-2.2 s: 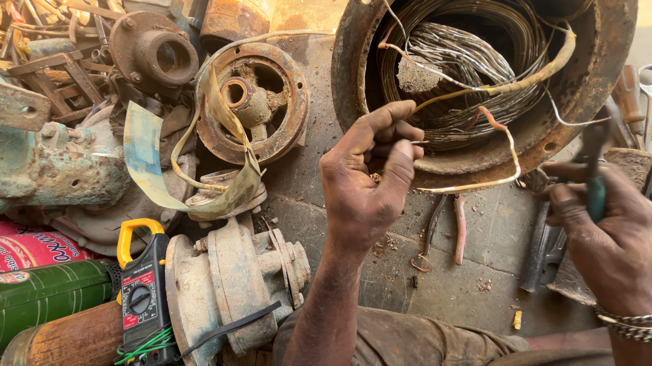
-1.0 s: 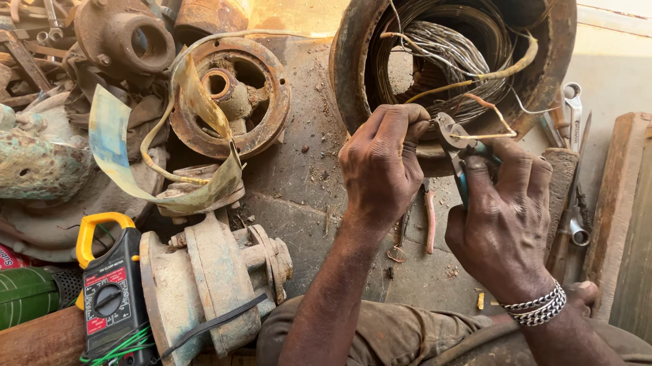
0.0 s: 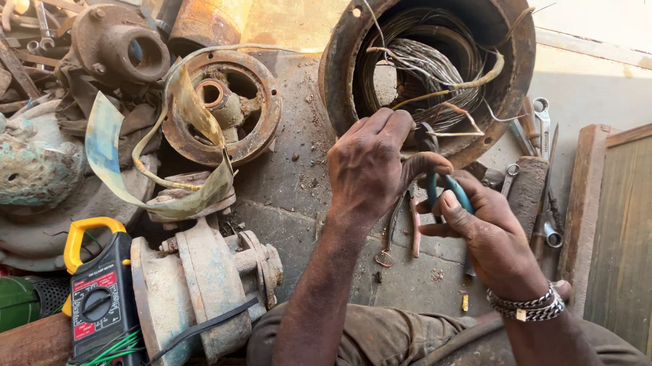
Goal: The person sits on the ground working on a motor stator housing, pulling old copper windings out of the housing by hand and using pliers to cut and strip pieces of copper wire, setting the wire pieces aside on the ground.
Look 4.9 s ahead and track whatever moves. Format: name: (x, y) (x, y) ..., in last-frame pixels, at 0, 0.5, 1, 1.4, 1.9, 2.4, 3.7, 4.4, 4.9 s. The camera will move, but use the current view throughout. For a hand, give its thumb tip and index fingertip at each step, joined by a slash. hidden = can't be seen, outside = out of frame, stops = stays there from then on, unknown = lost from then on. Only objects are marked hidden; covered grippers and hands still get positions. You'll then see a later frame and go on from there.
teal-handled cutting pliers: (432, 163) (440, 179) (434, 174) (442, 155) (433, 149) (432, 160) (433, 150) (442, 162) (483, 194)
bent copper wire: (472, 133) (466, 135) (466, 134) (464, 124) (438, 132) (441, 135) (420, 132) (427, 137) (432, 140)
left hand: (454, 167)/(404, 139) (406, 136)/(412, 127) (402, 135)/(413, 121) (412, 140)/(410, 124) (430, 142)/(405, 141) (418, 158)/(415, 150) (424, 156)/(412, 145) (445, 147)/(407, 151) (415, 157)/(428, 150)
right hand: (445, 198)/(429, 173) (440, 206)/(423, 188) (430, 207)/(427, 182) (435, 192)/(455, 191) (454, 186)/(431, 193) (449, 216)/(433, 227) (442, 212)/(444, 211) (464, 210)/(436, 195) (495, 219)/(505, 211)

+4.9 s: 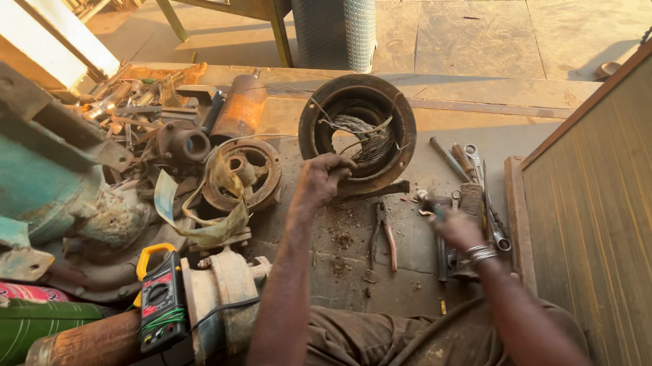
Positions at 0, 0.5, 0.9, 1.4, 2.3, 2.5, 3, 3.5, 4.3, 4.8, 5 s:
teal-handled cutting pliers: (433, 211) (408, 218) stops
bent copper wire: (354, 159) (360, 154) (364, 151) (369, 147) (370, 137) (368, 136) (363, 143) (364, 142) (360, 144) stops
left hand: (348, 169)/(354, 165) (363, 161)/(371, 161) (360, 158)/(367, 158) (362, 157)/(363, 156) (357, 165)/(358, 145) (356, 161)/(359, 147) (348, 157)/(355, 159) (348, 161)/(355, 157) (348, 155)/(354, 159) (354, 156)/(351, 163) (349, 151)/(351, 158)
right hand: (426, 215)/(438, 213) (422, 193)/(426, 186) (393, 150)/(394, 148) (372, 166)/(370, 156) (373, 155)/(368, 157) (370, 164)/(364, 156) (375, 153)/(372, 155) (369, 158)/(367, 153) (374, 157)/(375, 160) (364, 161)/(376, 164) (361, 151)/(371, 164)

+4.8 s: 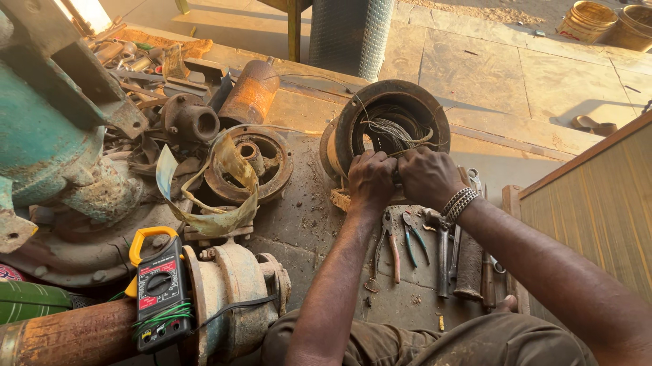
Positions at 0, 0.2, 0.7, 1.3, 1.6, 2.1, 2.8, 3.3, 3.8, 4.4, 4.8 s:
pink-handled pliers: (388, 241) (388, 241) (388, 241) (388, 241) (388, 241) (388, 241) (388, 241) (390, 237) (446, 233) (438, 175) (437, 179)
bent copper wire: (400, 153) (400, 152) (400, 160) (402, 153) (402, 153) (403, 155) (407, 169) (412, 168) (408, 172) (403, 170) (402, 172)
left hand: (396, 165)/(391, 171) (392, 159)/(392, 167) (391, 167)/(393, 170) (393, 163)/(394, 167) (390, 163)/(393, 169) (394, 166)/(393, 169) (403, 168)/(402, 167) (410, 174)/(408, 170) (404, 178)/(403, 173) (396, 174)/(394, 172) (396, 172)/(395, 172)
right hand: (405, 171)/(416, 176) (405, 161)/(412, 176) (393, 167)/(402, 161) (413, 164)/(407, 164) (406, 163)/(416, 167) (402, 163)/(403, 166) (413, 228)/(445, 193) (400, 257)/(401, 239) (473, 268)/(452, 246) (480, 186)/(456, 175) (471, 202)/(471, 198)

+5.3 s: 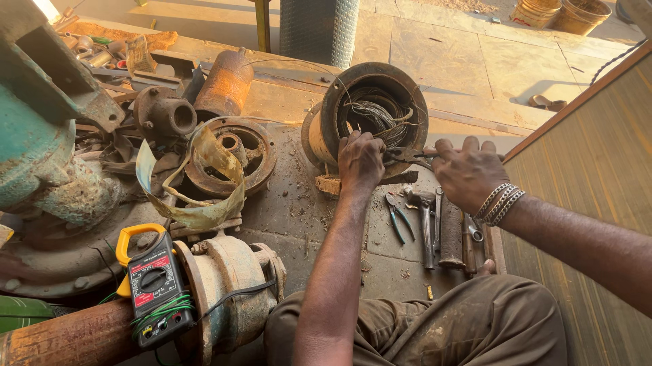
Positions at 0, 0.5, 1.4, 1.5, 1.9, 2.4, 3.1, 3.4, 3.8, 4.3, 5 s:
pink-handled pliers: (418, 157) (416, 155) (427, 145) (426, 144) (419, 150) (419, 150) (423, 180) (423, 226) (417, 209) (419, 236) (419, 236)
bent copper wire: (388, 149) (389, 149) (388, 148) (389, 147) (387, 149) (388, 148) (387, 149) (388, 148) (403, 151) (423, 148) (426, 185)
left hand: (380, 150)/(380, 150) (378, 148)/(379, 151) (383, 150)/(383, 148) (382, 148)/(384, 147) (381, 147)/(381, 147) (381, 148)/(382, 149) (384, 151)/(383, 149) (391, 151)/(389, 146) (416, 147)/(411, 142) (457, 162)/(454, 165) (431, 355)/(421, 330)
right hand: (445, 168)/(454, 168) (441, 170)/(457, 167) (466, 145)/(459, 145) (459, 147)/(459, 146) (445, 154)/(431, 140) (443, 158)/(440, 144) (441, 192)/(424, 198) (430, 243)/(427, 243) (441, 231)/(430, 201) (436, 244)/(435, 216) outside/(471, 335)

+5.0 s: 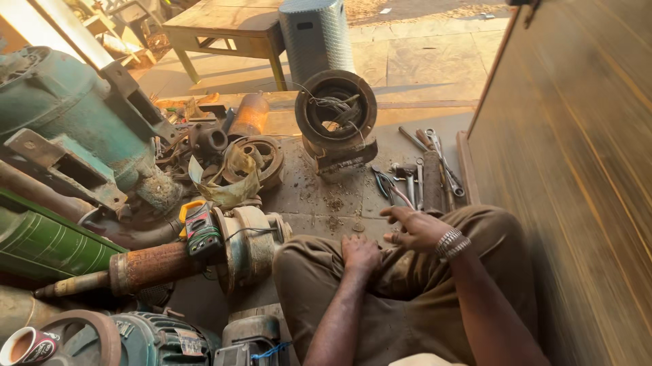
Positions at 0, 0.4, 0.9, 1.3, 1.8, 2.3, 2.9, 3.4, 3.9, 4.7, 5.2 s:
teal-handled cutting pliers: (381, 182) (381, 182) (381, 182) (381, 182) (381, 182) (380, 171) (409, 151) (384, 154) (366, 165) (375, 152) (375, 156)
bent copper wire: (360, 135) (360, 135) (360, 135) (360, 135) (360, 135) (363, 122) (344, 114) (344, 118) (346, 122) (348, 132) (348, 118)
left hand: (379, 251)/(374, 239) (374, 252)/(362, 247) (363, 255)/(331, 235) (406, 304)/(390, 281) (362, 190)/(362, 180) (372, 139)/(385, 130) (329, 115)/(334, 110) (342, 117)/(344, 118) (346, 121)/(345, 122) (351, 131)/(344, 145) (358, 121)/(350, 127)
right hand: (379, 236)/(378, 212) (376, 337)/(349, 292) outside (354, 365)/(318, 325) (371, 173)/(382, 157) (372, 161)/(385, 147) (399, 136)/(396, 136) (375, 158)/(364, 147) (369, 160)/(350, 140) (363, 138)/(354, 135) (367, 143)/(360, 137)

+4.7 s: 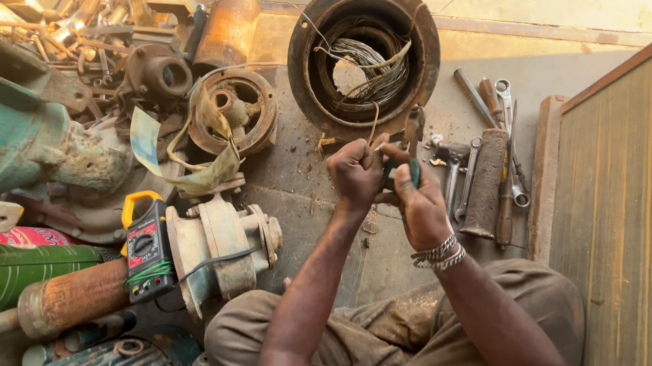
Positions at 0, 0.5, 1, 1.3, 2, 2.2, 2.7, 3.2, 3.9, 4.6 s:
teal-handled cutting pliers: (413, 150) (411, 160) (409, 167) (411, 167) (404, 170) (412, 141) (428, 143) (447, 130) (417, 155) (413, 155)
bent copper wire: (374, 126) (378, 117) (375, 118) (378, 117) (375, 107) (384, 103) (421, 110) (402, 114) (386, 111) (375, 111)
left hand: (380, 138)/(364, 165) (399, 146)/(380, 151) (385, 142)/(382, 142) (398, 149)/(384, 150) (398, 137)/(385, 148) (388, 121)/(394, 133) (437, 126)/(405, 133) (431, 121)/(397, 142) (401, 129)/(405, 120) (419, 155)/(378, 152)
right hand: (401, 165)/(385, 149) (406, 184)/(394, 161) (402, 192)/(399, 166) (410, 190)/(413, 185) (403, 186)/(411, 158) (415, 148)/(420, 130) (428, 162)/(422, 144) (441, 150)/(428, 131) (418, 183)/(407, 149) (410, 171)/(401, 161)

